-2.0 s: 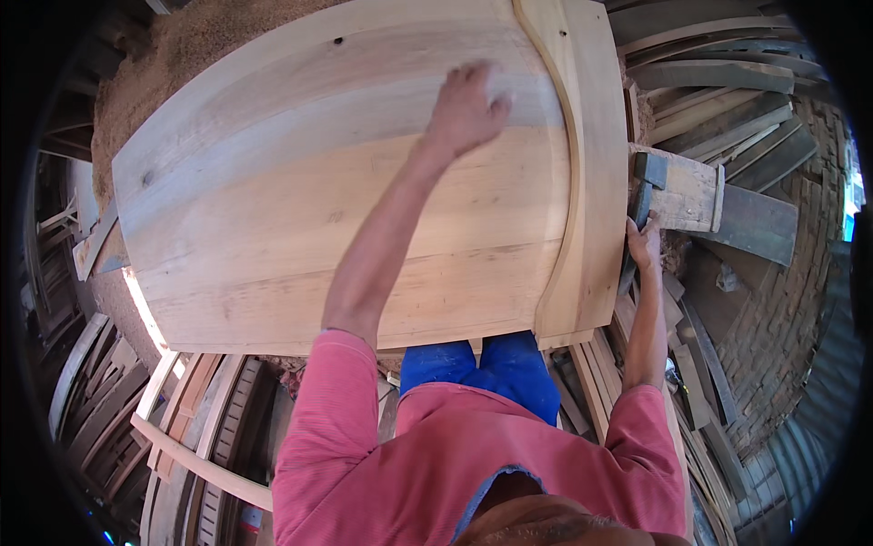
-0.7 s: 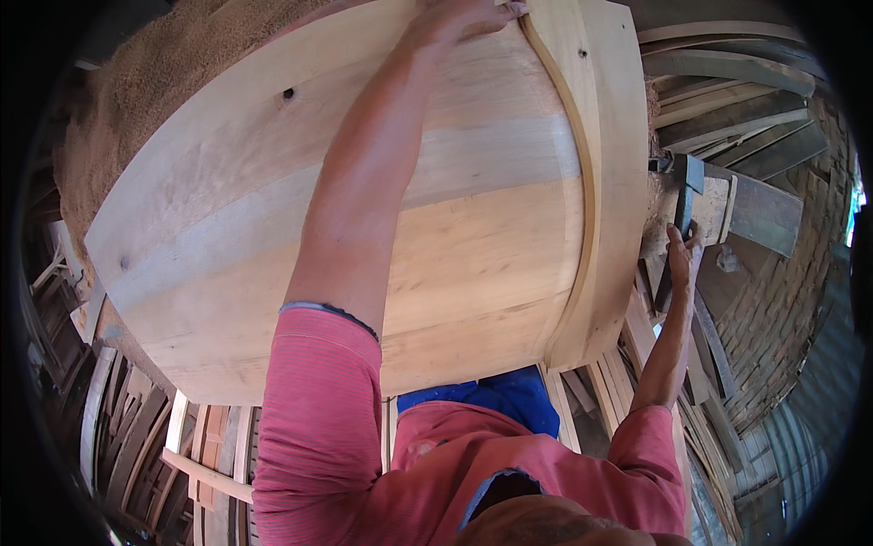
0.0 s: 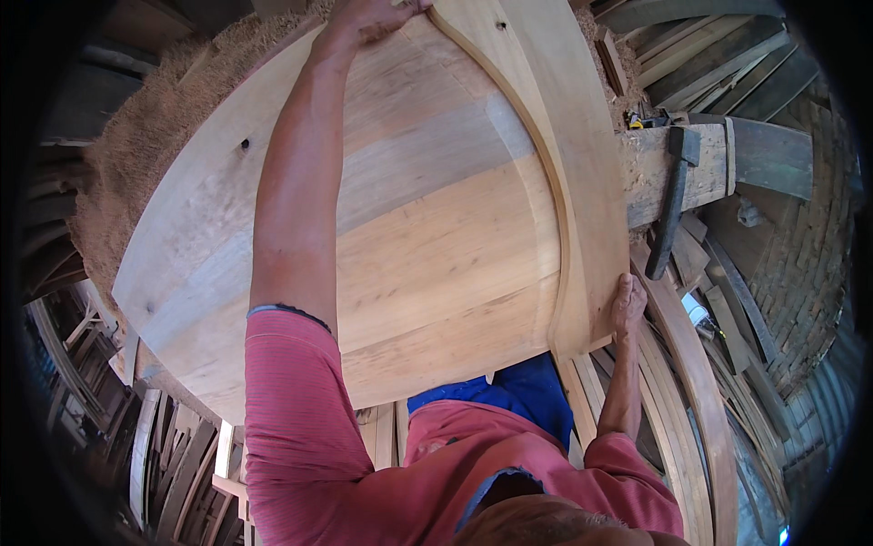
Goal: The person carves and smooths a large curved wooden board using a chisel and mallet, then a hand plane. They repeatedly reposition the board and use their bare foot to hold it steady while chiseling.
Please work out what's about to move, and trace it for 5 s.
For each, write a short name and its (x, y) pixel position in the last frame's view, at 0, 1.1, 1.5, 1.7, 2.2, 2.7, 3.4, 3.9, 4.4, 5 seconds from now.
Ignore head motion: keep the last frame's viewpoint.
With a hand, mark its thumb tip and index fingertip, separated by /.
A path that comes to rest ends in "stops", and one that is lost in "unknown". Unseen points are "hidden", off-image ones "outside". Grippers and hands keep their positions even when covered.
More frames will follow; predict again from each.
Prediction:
large wooden panel: (368, 232) (390, 256) (383, 255) (380, 252) (382, 250) (371, 244) (366, 246) (369, 249) (377, 252) (382, 274)
curved wooden rail: (580, 157) (604, 245) (604, 245) (604, 245) (604, 245) (604, 245) (604, 245) (604, 245) (604, 245) (608, 186)
black hatchet-shaped mallet: (674, 191) (659, 327) (572, 406) (541, 398) (549, 383) (551, 377) (556, 378) (570, 394) (688, 262) (685, 213)
left hand: (431, 4)/outside outside outside outside outside (402, 1)/outside (408, 3)/outside outside outside (421, 36)/(395, 2)
right hand: (623, 275)/(622, 283) (634, 347)/(636, 340) (563, 430)/(579, 419) (546, 422)/(559, 403) (553, 412)/(566, 392) (553, 407)/(565, 388) (557, 407)/(571, 387) (573, 419)/(583, 400) (674, 285)/(686, 270) (633, 245)/(632, 241)

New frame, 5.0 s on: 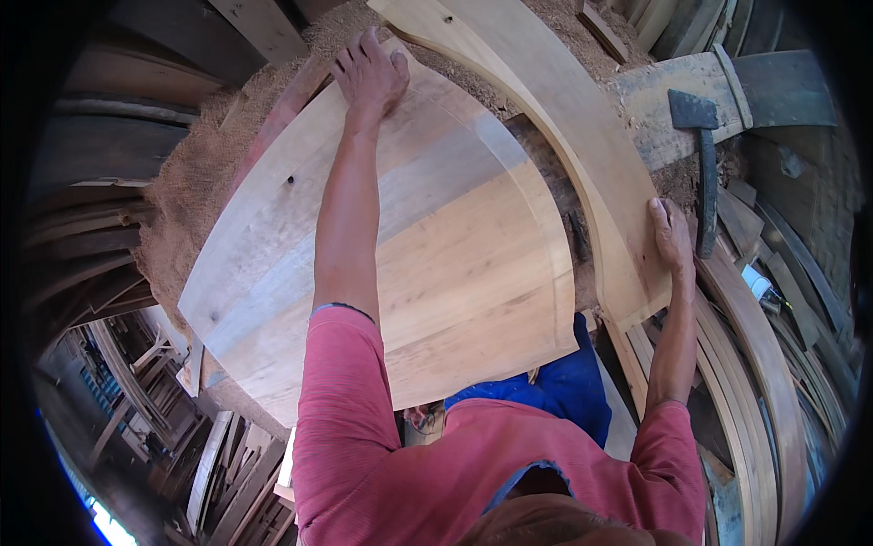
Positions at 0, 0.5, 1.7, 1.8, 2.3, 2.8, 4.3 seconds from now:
large wooden panel: (389, 246) (404, 255) (398, 249) (399, 245) (397, 252) (390, 259) (393, 262)
curved wooden rail: (580, 126) (623, 146) (624, 128) (627, 127) (699, 109) (719, 119) (738, 144)
left hand: (397, 51)/(369, 30) (402, 100)/(361, 79) (389, 116)/(388, 94) (380, 112)/(371, 91) (367, 126)/(329, 127) (357, 131)/(322, 133) (342, 102)/(318, 85)
right hand: (653, 199)/(657, 198) (665, 219)/(656, 236) (664, 206)/(651, 210) (662, 211)/(650, 213) (746, 175)/(738, 189) (764, 164)/(757, 167) (754, 159)/(764, 154)

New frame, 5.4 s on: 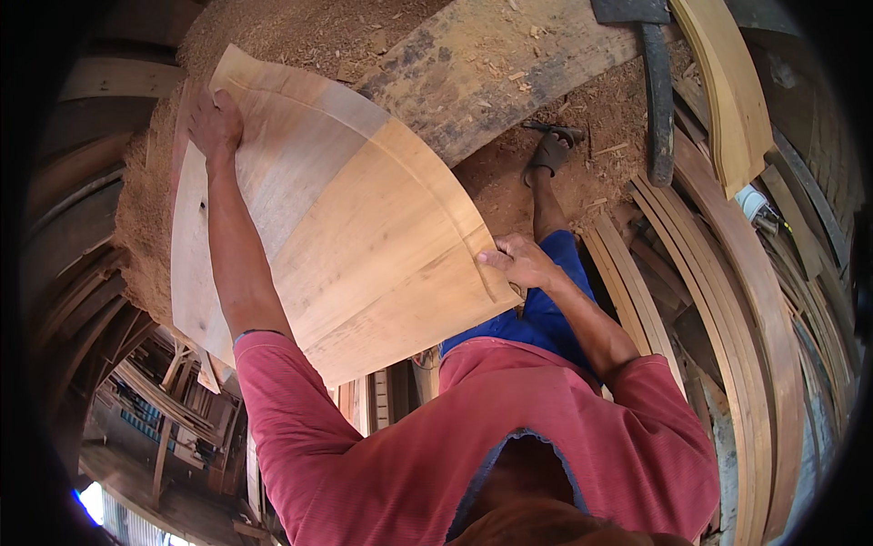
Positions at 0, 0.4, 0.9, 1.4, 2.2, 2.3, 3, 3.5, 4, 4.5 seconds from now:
large wooden panel: (321, 225) (309, 235) (307, 255) (307, 254) (302, 235) (298, 236) (285, 240) stops
wooden-handled chisel: (554, 130) (554, 130) hidden hidden (579, 237) (592, 221) (323, 92) (310, 90) (292, 97) (320, 93)
left hand: (218, 90)/(202, 84) (213, 97)/(200, 91) (190, 118)/(192, 109) (188, 113)/(190, 104) (231, 93)/(214, 91) (233, 87)/(219, 85) stops
right hand: (480, 256)/(491, 259) (531, 163)/(534, 162) (566, 158)/(568, 147) (551, 161)/(551, 151) (604, 273)/(601, 234) (614, 282)/(614, 218) (403, 127)/(369, 90) (391, 123)/(357, 89) (367, 120)/(335, 87) (395, 122)/(367, 83)

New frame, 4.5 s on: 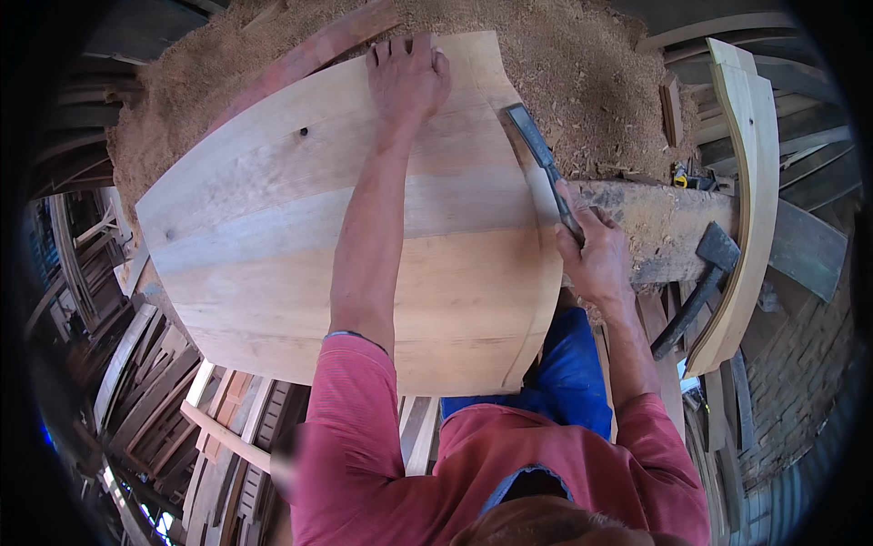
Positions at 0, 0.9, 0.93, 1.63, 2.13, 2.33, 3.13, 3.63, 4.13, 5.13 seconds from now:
large wooden panel: (357, 229) (393, 244) (395, 243) (398, 247) (358, 252) (358, 252) (370, 239) (376, 252) (377, 240) (345, 246)
black hatchet-shaped mallet: (705, 283) (705, 283) (705, 283) (705, 283) (705, 283) (705, 283) (702, 275) (678, 233) (674, 235) (679, 227)
wooden-handled chisel: (548, 169) (609, 177) (609, 175) (613, 168) (462, 165) (460, 181) (450, 124) (442, 122) (423, 142) (441, 131)
left hand: (434, 53)/(426, 34) (457, 101)/(428, 54) (464, 108)/(431, 54) (455, 80)/(447, 52) (465, 176)/(478, 148) (464, 181)/(473, 167) (468, 138)/(447, 107) (472, 144)/(430, 113) (439, 158)/(415, 127) (478, 148)/(435, 119)
right hand: (563, 232)/(566, 185) (604, 232)/(622, 194) (604, 233)/(621, 195) (605, 220)/(616, 190) (485, 214)/(496, 174) (529, 205)/(537, 174) (686, 284)/(711, 271) (678, 261)/(696, 232) (671, 245)/(699, 223) (671, 236)/(695, 225)

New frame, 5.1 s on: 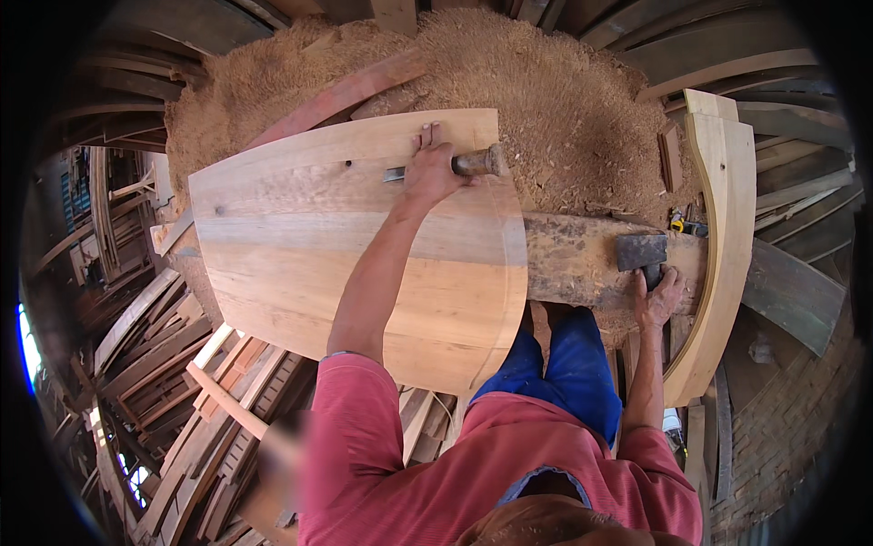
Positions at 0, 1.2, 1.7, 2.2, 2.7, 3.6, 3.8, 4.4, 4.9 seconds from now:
large wooden panel: (366, 243) (375, 244) (369, 245) (368, 248) (379, 243) (398, 238) (396, 234) (400, 232) (387, 235)
wooden-handled chisel: (450, 167) (438, 174) (442, 172) (480, 179) (572, 216) (570, 200) (568, 203) (574, 199) (567, 222)
left hand: (476, 183)/(447, 156) (458, 190)/(435, 166) (465, 186)/(442, 158) (468, 184)/(445, 129) (477, 184)/(445, 126) (465, 172)/(433, 130) (466, 168)/(430, 129) (461, 164)/(441, 132) (455, 160)/(438, 129)
right hand: (641, 273)/(665, 266) (633, 276)/(657, 270) (567, 189)/(585, 154) (518, 209)/(529, 185) (565, 252)/(576, 250) (570, 235)/(569, 233) (576, 239)/(569, 237) (571, 234)/(571, 237) (570, 277)/(577, 231)

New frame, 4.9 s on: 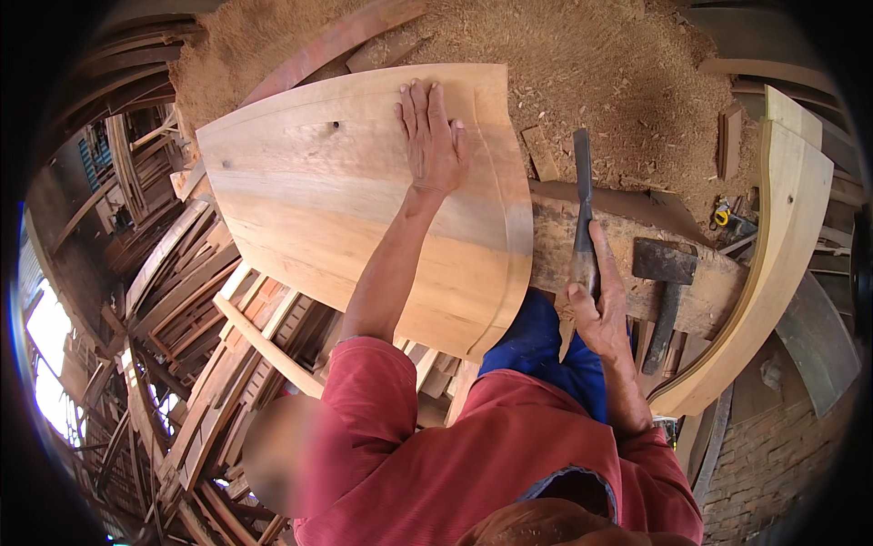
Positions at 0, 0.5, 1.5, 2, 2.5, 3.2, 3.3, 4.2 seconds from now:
large wooden panel: (379, 205) (364, 209) (360, 205) (359, 208) (360, 205) (359, 206) (359, 206) (373, 208)
wooden-handled chisel: (584, 218) (546, 213) (556, 199) (548, 200) (544, 172) (603, 164) (613, 174) (627, 90)
left hand: (457, 121)/(435, 85) (459, 112)/(437, 80) (466, 110)/(443, 78) (466, 113)/(443, 81) (466, 109)/(442, 77) (478, 112)/(447, 78) (490, 115)/(451, 75) (483, 91)/(450, 52)
right hand: (573, 289)/(595, 229) (527, 276)/(545, 228) (537, 250)/(545, 207) (539, 247)/(544, 208) (534, 217)/(538, 180) (576, 207)/(593, 174) (588, 206)/(607, 176) (662, 301)/(690, 289)

